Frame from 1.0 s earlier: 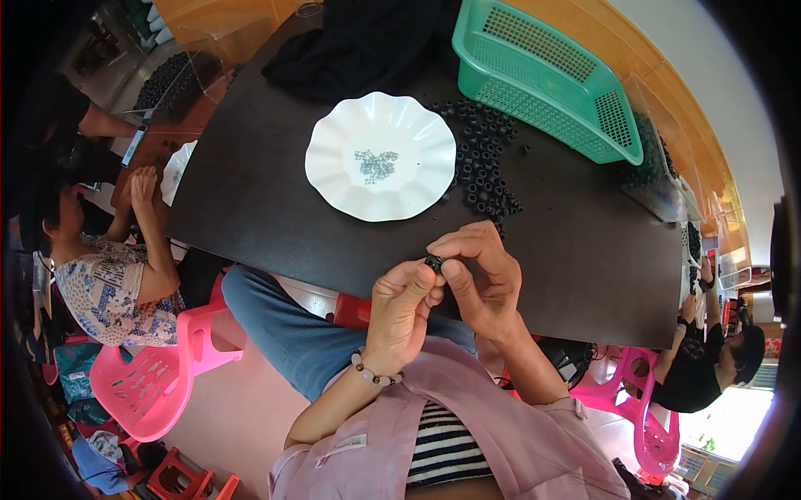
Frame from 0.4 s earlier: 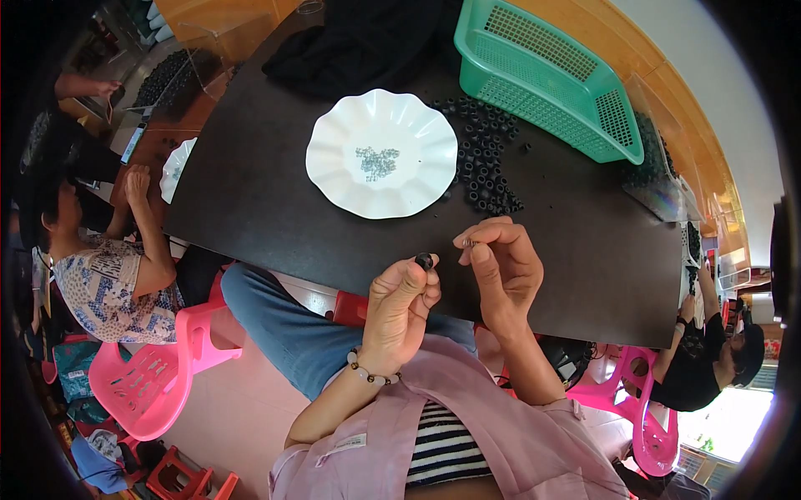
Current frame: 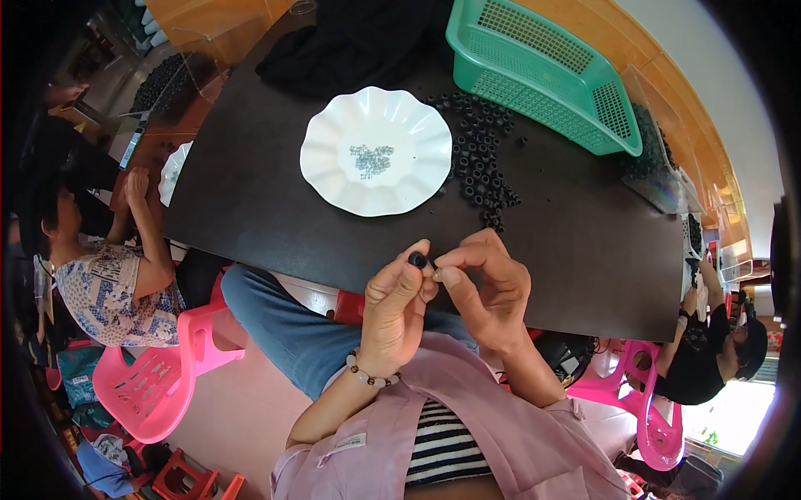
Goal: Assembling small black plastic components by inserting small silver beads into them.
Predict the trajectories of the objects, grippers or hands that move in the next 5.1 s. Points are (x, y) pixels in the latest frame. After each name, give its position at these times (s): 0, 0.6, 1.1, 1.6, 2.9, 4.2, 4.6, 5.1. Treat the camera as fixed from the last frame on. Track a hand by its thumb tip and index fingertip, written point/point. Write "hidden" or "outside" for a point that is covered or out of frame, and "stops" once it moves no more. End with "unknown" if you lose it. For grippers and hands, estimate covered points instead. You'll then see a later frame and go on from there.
small black plastic component: (417, 260) (427, 261) (429, 262) (429, 262) (415, 255) (417, 256) (436, 229) (431, 117)
small silver bead: (437, 269) hidden hidden hidden hidden hidden (505, 243) (509, 243)
left hand: (408, 268)/(423, 243) (420, 268)/(431, 249) (421, 275)/(428, 255) (416, 268)/(436, 253) (397, 248)/(423, 259) (404, 256)/(417, 249) (423, 217)/(428, 217) (414, 82)/(410, 87)
right hand: (448, 273)/(442, 267) (440, 273)/(442, 258) (440, 273)/(443, 267) (442, 274)/(447, 266) (440, 275)/(437, 269) (449, 270)/(449, 259) (511, 253)/(512, 245) (517, 248)/(518, 239)

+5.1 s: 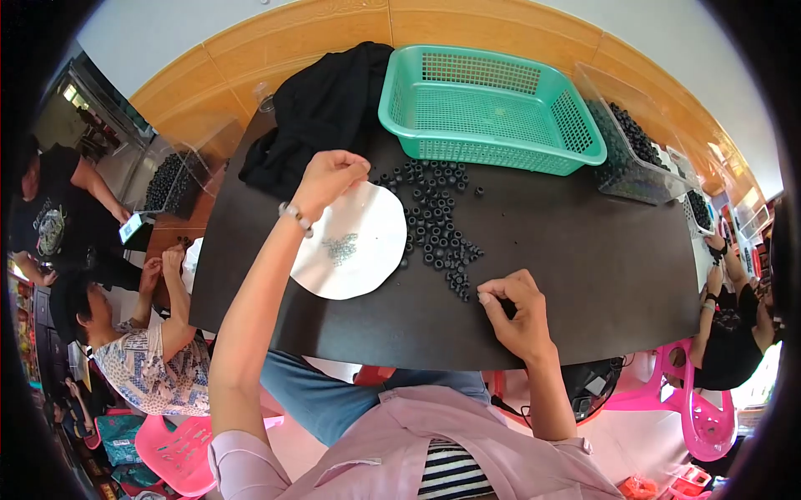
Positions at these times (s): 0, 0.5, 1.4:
small black plastic component: (383, 196) (376, 132) hidden
left hand: (366, 165)/(366, 168) (363, 142)/(363, 134) (411, 237)/(411, 228)

